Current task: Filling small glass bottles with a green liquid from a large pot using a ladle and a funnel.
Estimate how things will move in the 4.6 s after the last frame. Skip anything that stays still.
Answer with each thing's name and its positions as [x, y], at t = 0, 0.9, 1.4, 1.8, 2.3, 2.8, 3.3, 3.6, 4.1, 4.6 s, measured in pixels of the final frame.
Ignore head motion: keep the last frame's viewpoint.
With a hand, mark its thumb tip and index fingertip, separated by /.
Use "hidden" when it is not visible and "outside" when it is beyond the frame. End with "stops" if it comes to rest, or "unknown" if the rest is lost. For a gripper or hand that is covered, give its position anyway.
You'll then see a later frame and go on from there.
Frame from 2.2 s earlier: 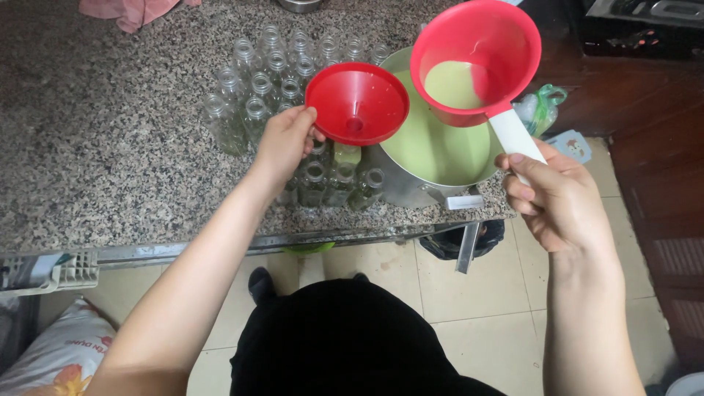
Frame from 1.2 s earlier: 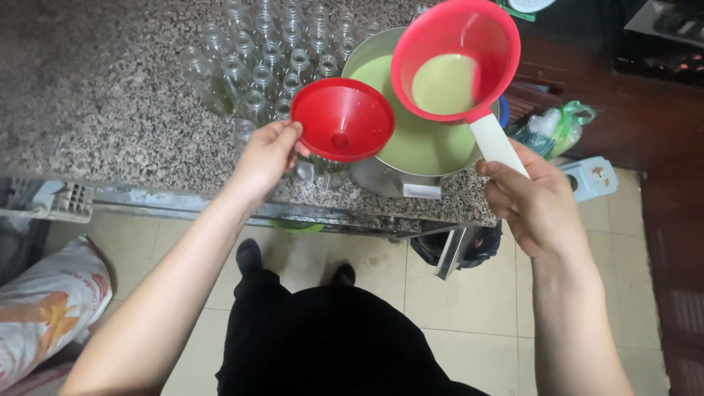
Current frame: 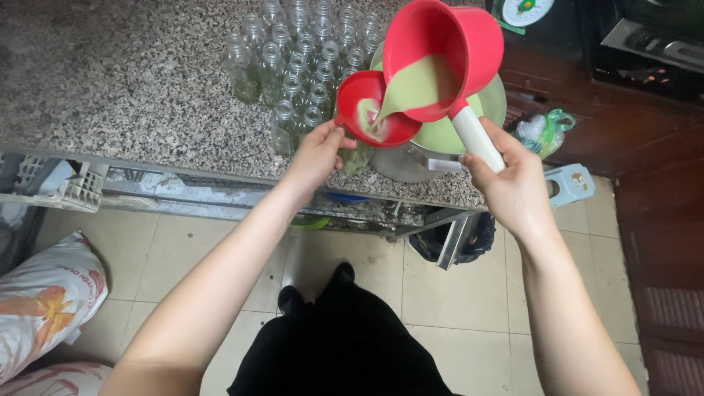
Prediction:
red plastic funnel: [376, 110] [403, 97] stops
red ladle with white handle: [441, 62] [433, 40] [483, 36] [454, 84] [495, 23] [454, 31] [442, 40] stops
left hand: [339, 131]/[347, 120] [332, 138]/[331, 124] [335, 151]/[331, 137] [334, 155]/[329, 140] [338, 145]/[330, 131] [343, 137]/[337, 123] stops
right hand: [464, 158]/[472, 122] [482, 150]/[480, 107] [514, 126]/[512, 94] [484, 135]/[480, 112] [536, 108]/[530, 78] [503, 119]/[505, 84] [494, 126]/[494, 89] stops

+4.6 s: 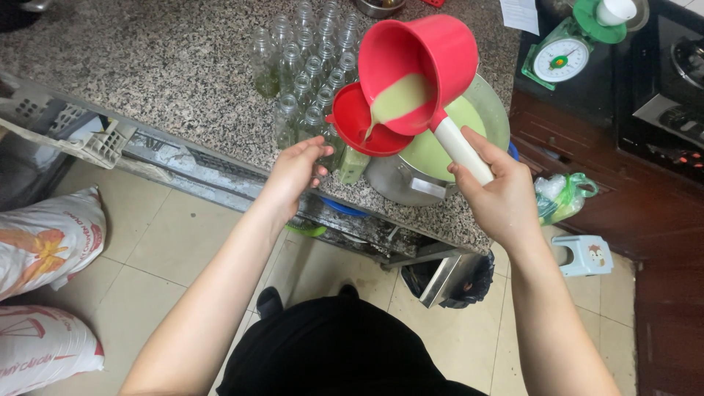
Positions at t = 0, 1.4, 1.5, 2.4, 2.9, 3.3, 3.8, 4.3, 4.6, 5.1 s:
red ladle with white handle: [418, 74] [477, 66] [483, 93] [466, 64] [435, 76] [434, 75] [435, 74] [435, 75] [460, 63] [490, 88]
left hand: [321, 151]/[323, 138] [320, 155]/[323, 142] [320, 155]/[323, 143] [323, 153]/[329, 144] [325, 155]/[330, 145] [324, 155]/[329, 145] [325, 156]/[331, 148] [326, 155]/[332, 147] [335, 137]/[341, 145] [320, 126]/[330, 144]
right hand: [457, 169]/[462, 131] [501, 154]/[506, 126] [500, 160]/[505, 131] [501, 159]/[508, 125] [472, 166]/[482, 132] [470, 166]/[479, 131] [473, 166]/[481, 131] [473, 167]/[483, 134] [495, 165]/[494, 134] [512, 175]/[506, 150]

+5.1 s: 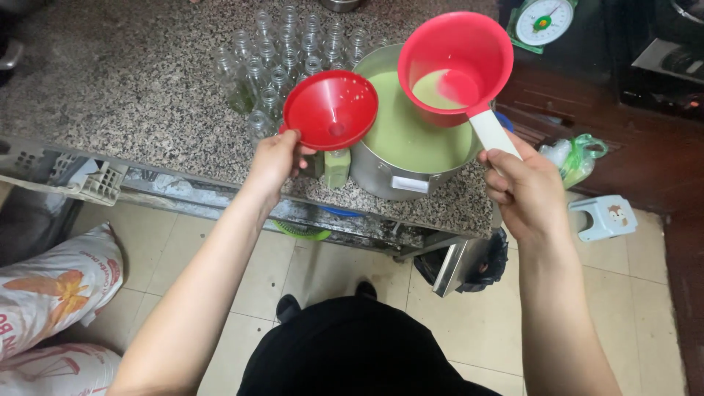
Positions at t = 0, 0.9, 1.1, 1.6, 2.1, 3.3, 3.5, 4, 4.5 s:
red plastic funnel: [331, 111] [297, 103] [306, 110] [308, 110] stops
red ladle with white handle: [455, 67] [440, 63] [423, 47] [360, 44] [343, 36] [428, 91] [427, 58] [394, 43] [390, 42]
left hand: [295, 132]/[309, 148] [267, 125]/[280, 134] [278, 128]/[290, 143] [273, 135]/[290, 145] [278, 145]/[289, 141] [274, 173]/[284, 167] stops
right hand: [492, 154]/[484, 129] [476, 151]/[472, 122] [454, 151]/[464, 116] [405, 149]/[408, 109] [400, 149]/[401, 107] [470, 147]/[464, 128] [467, 138]/[465, 111] [431, 131]/[440, 91] [427, 128]/[436, 88]

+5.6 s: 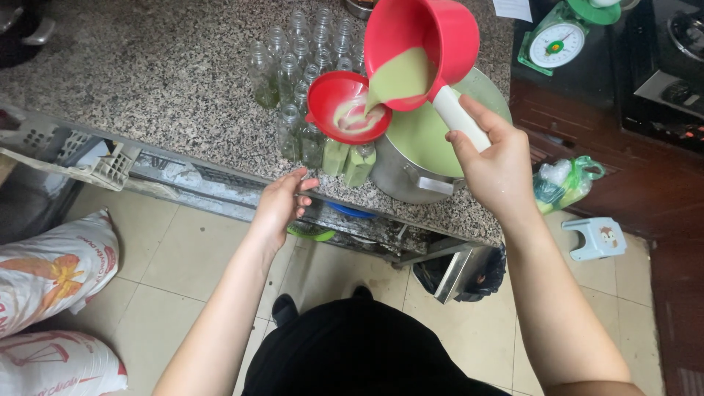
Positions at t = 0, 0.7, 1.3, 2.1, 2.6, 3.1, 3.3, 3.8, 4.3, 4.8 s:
red ladle with white handle: [420, 52] [420, 50] [418, 41] [404, 60] [463, 122] [449, 73] [439, 52] [410, 56] [409, 59] [408, 62]
left hand: [295, 178]/[305, 171] [298, 177]/[308, 171] [297, 175]/[308, 170] [299, 181]/[308, 173] [301, 186]/[310, 179] stops
right hand: [451, 135]/[461, 99] [450, 134]/[460, 99] [449, 133]/[458, 95] [448, 143]/[455, 109] [475, 166]/[479, 141] [488, 140]/[485, 116] [477, 133]/[482, 103] [441, 138]/[448, 105] stops

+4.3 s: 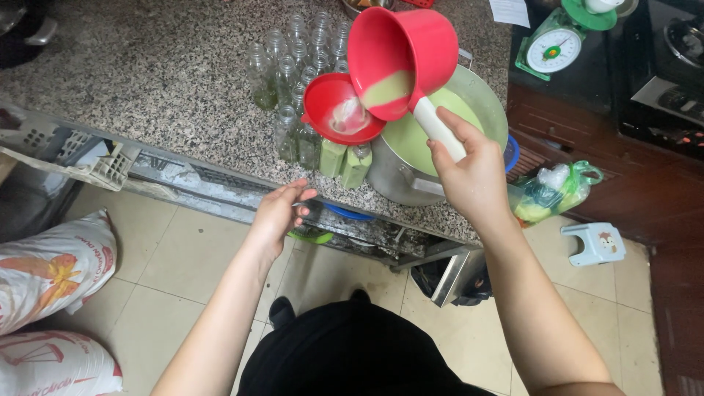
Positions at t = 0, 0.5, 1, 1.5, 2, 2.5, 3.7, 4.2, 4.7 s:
red plastic funnel: [343, 110] [343, 110] [343, 110] [343, 110] [344, 106] [334, 95] [290, 83] stops
red ladle with white handle: [400, 62] [400, 64] [396, 63] [395, 64] [455, 86] [454, 99] [418, 66] [333, 44] [434, 84]
left hand: [296, 189]/[306, 182] [297, 190]/[307, 183] [300, 189]/[309, 182] [304, 185]/[314, 180] [292, 123]/[301, 140] [278, 122]/[289, 140] [271, 118]/[277, 139] [267, 113]/[282, 142] [267, 115]/[276, 136]
right hand: [431, 143]/[439, 110] [430, 144]/[438, 111] [429, 145]/[434, 111] [435, 146]/[443, 115] [490, 155]/[486, 135] [487, 164]/[484, 146] [424, 164]/[445, 141] [356, 160]/[359, 128] [435, 166]/[447, 150]

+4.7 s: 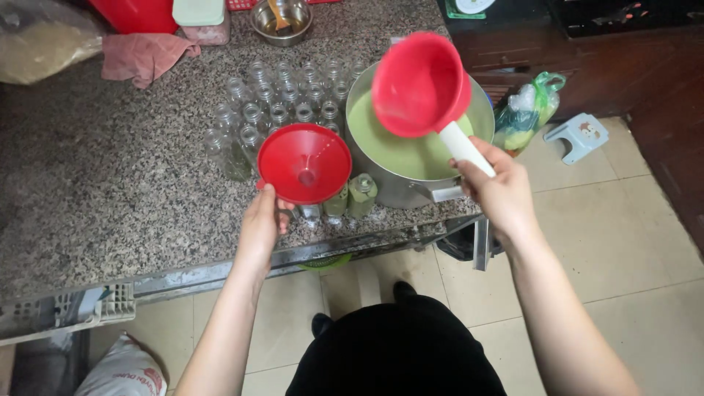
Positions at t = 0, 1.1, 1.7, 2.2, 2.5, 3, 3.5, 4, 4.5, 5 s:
red ladle with white handle: [421, 85] [409, 97] [389, 113] [372, 102] [367, 106] [370, 95] [366, 98] [365, 99] stops
right hand: [461, 164]/[461, 141] [474, 153]/[465, 135] [460, 163]/[447, 149] [443, 167]/[442, 136] [439, 171]/[435, 138] [445, 163]/[443, 129] [443, 165]/[439, 132] [440, 166]/[436, 133] stops

